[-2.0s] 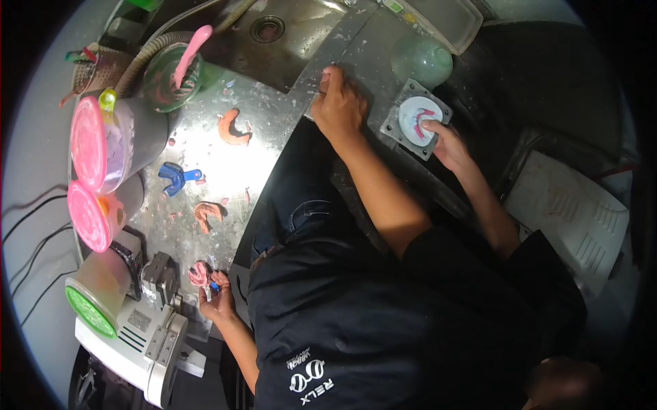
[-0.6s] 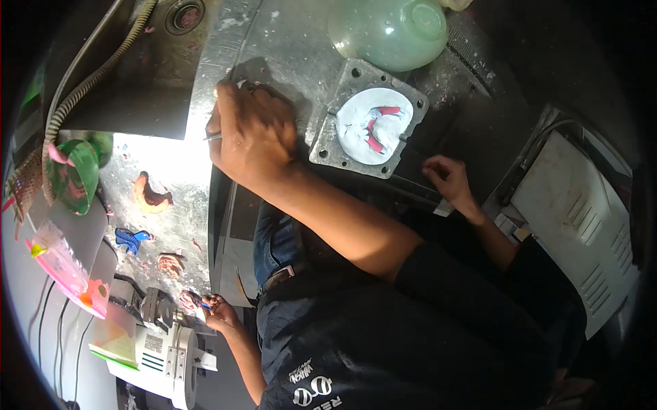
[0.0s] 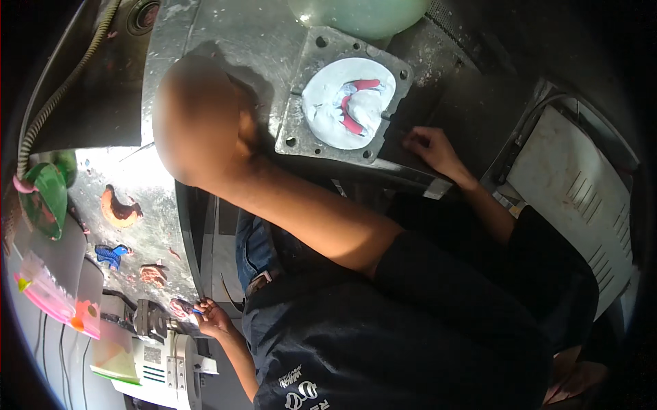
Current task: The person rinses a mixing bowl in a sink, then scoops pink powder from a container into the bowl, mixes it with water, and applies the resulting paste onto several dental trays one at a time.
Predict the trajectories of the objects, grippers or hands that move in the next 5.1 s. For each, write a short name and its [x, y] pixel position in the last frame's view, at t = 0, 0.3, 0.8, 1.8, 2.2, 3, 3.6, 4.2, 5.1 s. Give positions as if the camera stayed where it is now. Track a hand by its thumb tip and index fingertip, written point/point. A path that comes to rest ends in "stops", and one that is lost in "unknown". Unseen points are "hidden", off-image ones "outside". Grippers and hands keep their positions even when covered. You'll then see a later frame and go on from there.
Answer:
blue dental tray with pink impression: [183, 307] [182, 309] [183, 304] [180, 311] [171, 321] [181, 321] [186, 313] stops
thin metal dental tool: [139, 153] [142, 149] hidden [203, 66] [200, 74] [197, 76] [163, 261] [137, 261] [137, 261]
left hand: [192, 309]/[194, 302] [191, 309]/[193, 303] [199, 306]/[201, 297] [199, 295]/[206, 289] [181, 299]/[184, 294] [192, 301]/[199, 299] [205, 299]/[213, 293] [208, 308]/[214, 303] [60, 219]/[76, 197]
right hand: [175, 121]/[175, 89] [173, 121]/[177, 91] [196, 92]/[186, 80] [188, 53]/[194, 38] [186, 57]/[189, 39] [185, 62]/[190, 43] [161, 265]/[148, 248] [135, 267]/[113, 263] unknown

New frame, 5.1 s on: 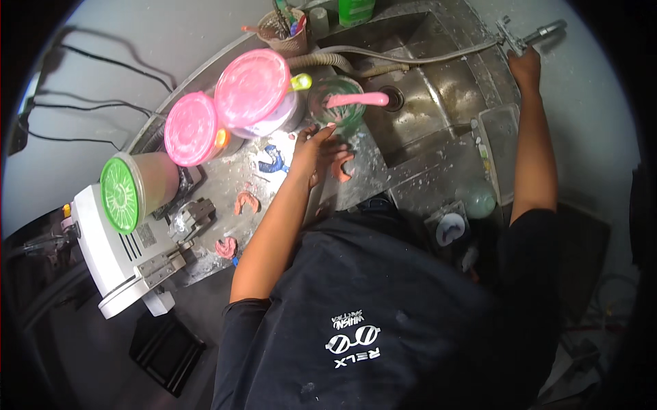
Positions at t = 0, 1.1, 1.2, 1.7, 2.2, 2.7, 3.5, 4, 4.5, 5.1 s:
green mixing bowl: [337, 106] [411, 112] [408, 116] [405, 120] [406, 121] [405, 123] [403, 110] [405, 102] stops
pink spatula: [357, 99] [429, 117] [427, 123] [416, 125] [420, 126] [418, 126] [420, 110] [410, 124] [414, 127] [404, 137]
left hand: [331, 122]/[324, 125] [401, 89]/[401, 104] [397, 95]/[398, 111] [397, 98]/[394, 114] [398, 97]/[394, 114] [398, 101]/[389, 116] [400, 96]/[395, 101] [397, 91]/[397, 87] [397, 100]/[396, 92] [400, 100]/[403, 93]
right hand: [510, 48]/[525, 42] [418, 104]/[415, 104] [412, 98]/[416, 111] [409, 103]/[401, 109] [408, 100]/[412, 112] [402, 106]/[406, 110] [425, 109]/[420, 102] [406, 128]/[406, 137] [408, 112]/[406, 116] [399, 122]/[409, 136]

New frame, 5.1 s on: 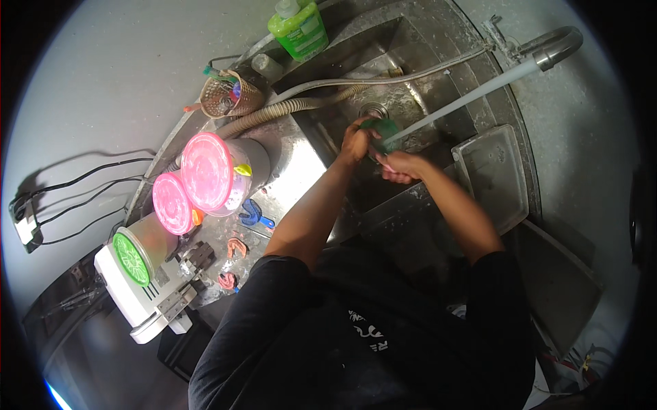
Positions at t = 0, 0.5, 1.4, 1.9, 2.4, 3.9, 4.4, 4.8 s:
green mixing bowl: [382, 137] [377, 127] [389, 143] [385, 145] [382, 133] [394, 127] [393, 130] [390, 133]
pink spatula: [386, 164] [391, 143] [399, 126] [391, 146] [385, 164] [409, 150] [407, 147] [410, 140]
left hand: [374, 132]/[379, 120] [374, 121]/[370, 113] [380, 130]/[377, 122] [383, 125]/[379, 120] [373, 127]/[374, 111] [383, 117]/[380, 108] [380, 121]/[379, 111] [377, 121]/[379, 112]
right hand: [379, 149]/[391, 164] [387, 130]/[390, 134] [397, 121]/[404, 126] [397, 134]/[399, 129] [382, 152]/[384, 159] [393, 141]/[386, 135] [393, 139]/[382, 126] [395, 138]/[386, 126]

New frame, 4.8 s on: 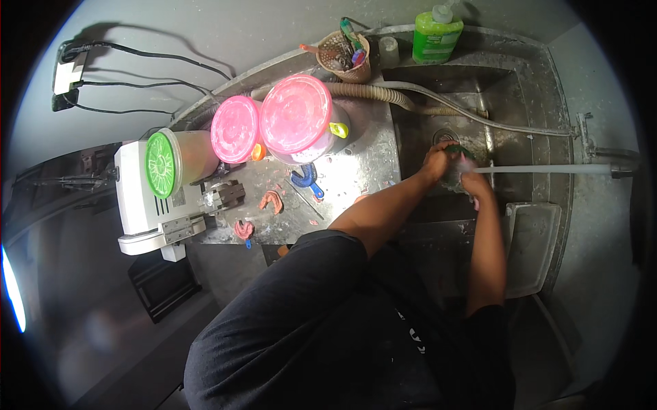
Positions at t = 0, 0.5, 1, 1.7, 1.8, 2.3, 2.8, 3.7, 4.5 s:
green mixing bowl: [459, 164] [442, 130] [417, 150] [395, 171] stops
pink spatula: [469, 179] [470, 190] [590, 170] [458, 164] [457, 161] [457, 174] [477, 182] [345, 209] [345, 209]
green round lid: [159, 164] [159, 164] [159, 164] [159, 164] [159, 164] [159, 153] [231, 129] stops
clear tub of pink powder: [186, 159] [186, 159] [186, 159] [186, 159] [186, 159] [186, 159] [186, 159] [183, 157] [191, 175]
orange scoop: hidden hidden hidden hidden hidden hidden [172, 166] [177, 169] [181, 193]
left hand: [453, 148]/[457, 141] [443, 141]/[455, 123] [403, 130]/[408, 130] [286, 187]/[279, 171] [208, 187]/[195, 180] [166, 187]/[161, 182] [236, 165]/[228, 160] [191, 173]/[193, 156] [210, 204]/[200, 181]
right hand: [459, 171]/[455, 156] [478, 200]/[472, 188] [579, 154]/[581, 159] [432, 166]/[433, 164] [425, 156]/[432, 156] [421, 167]/[428, 164] [464, 175]/[466, 165] [320, 146]/[336, 136] [208, 190]/[210, 184]

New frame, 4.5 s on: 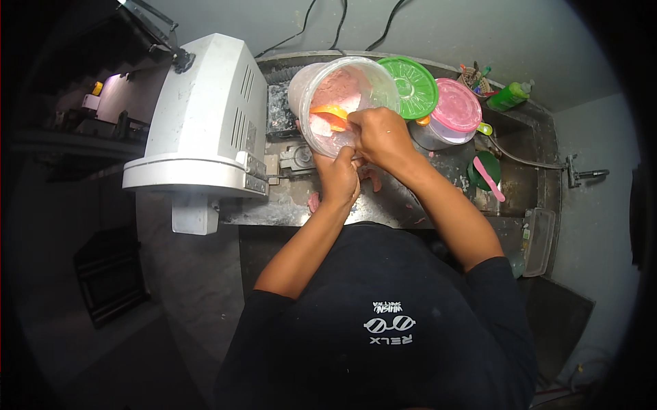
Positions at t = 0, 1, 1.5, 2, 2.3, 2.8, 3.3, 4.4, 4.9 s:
green mixing bowl: [483, 170] [483, 170] [483, 170] [483, 170] [483, 170] [481, 172] [478, 174] [438, 177] [391, 194]
pink spatula: [489, 178] [489, 178] [489, 178] [489, 178] [489, 178] [488, 181] [487, 183] [462, 175] [415, 185]
clear tub of pink powder: [341, 106] [335, 106] [300, 89] [303, 92] [307, 93] [305, 85] [298, 87] stops
orange scoop: [332, 116] [384, 118] [509, 174] [506, 170] [491, 146] [322, 100] [316, 86] stops
orange dental impression: [451, 197] [451, 197] [451, 197] [451, 197] [451, 197] [451, 197] [451, 197] [451, 197] [466, 182]
left hand: [354, 147]/[338, 120] [347, 144]/[332, 116] [308, 122]/[299, 103] [309, 124]/[306, 108] [313, 127]/[304, 103] [308, 111]/[312, 100] [293, 98]/[293, 108] [439, 181]/[439, 160] [389, 195]/[388, 169]
right hand: [359, 131]/[359, 127] [406, 125]/[405, 133] [516, 176]/[517, 177] [514, 168]/[522, 167] [511, 156]/[509, 158] [453, 107]/[467, 118] [488, 183]/[496, 185] [481, 183]/[486, 175] [476, 173]/[457, 173]

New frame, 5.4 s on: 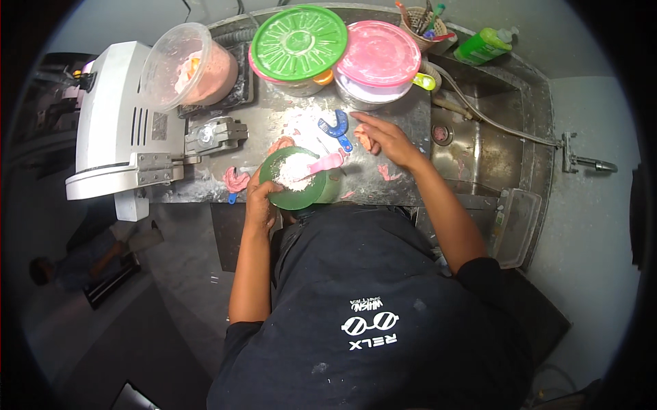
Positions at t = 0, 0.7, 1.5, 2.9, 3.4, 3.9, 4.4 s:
green mixing bowl: [293, 178] [266, 200] [263, 215] [277, 195] [296, 188] [312, 173] [303, 162]
pink spatula: [321, 165] [286, 183] [279, 197] [297, 180] [326, 174] [345, 162] [331, 154]
empty blue dental tray: [337, 129] [337, 129] [337, 129] [374, 151] [366, 153] stops
orange dental impression: [364, 137] [342, 136] [296, 115] stops
salmon-pink dental impression: [282, 143] [282, 143] [281, 155] [388, 160] [407, 140] stops
left hand: [278, 186]/[281, 156] [254, 209]/[253, 185] [251, 225]/[250, 204] [265, 204]/[267, 180] [280, 191]/[283, 169] [293, 162]/[300, 155] [291, 148]/[302, 141]
right hand: [370, 121]/[356, 113] [340, 118]/[338, 116] [290, 151]/[287, 140] [385, 161]/[387, 152] [405, 136]/[410, 120] [566, 150]/[576, 159] [567, 157]/[573, 160]

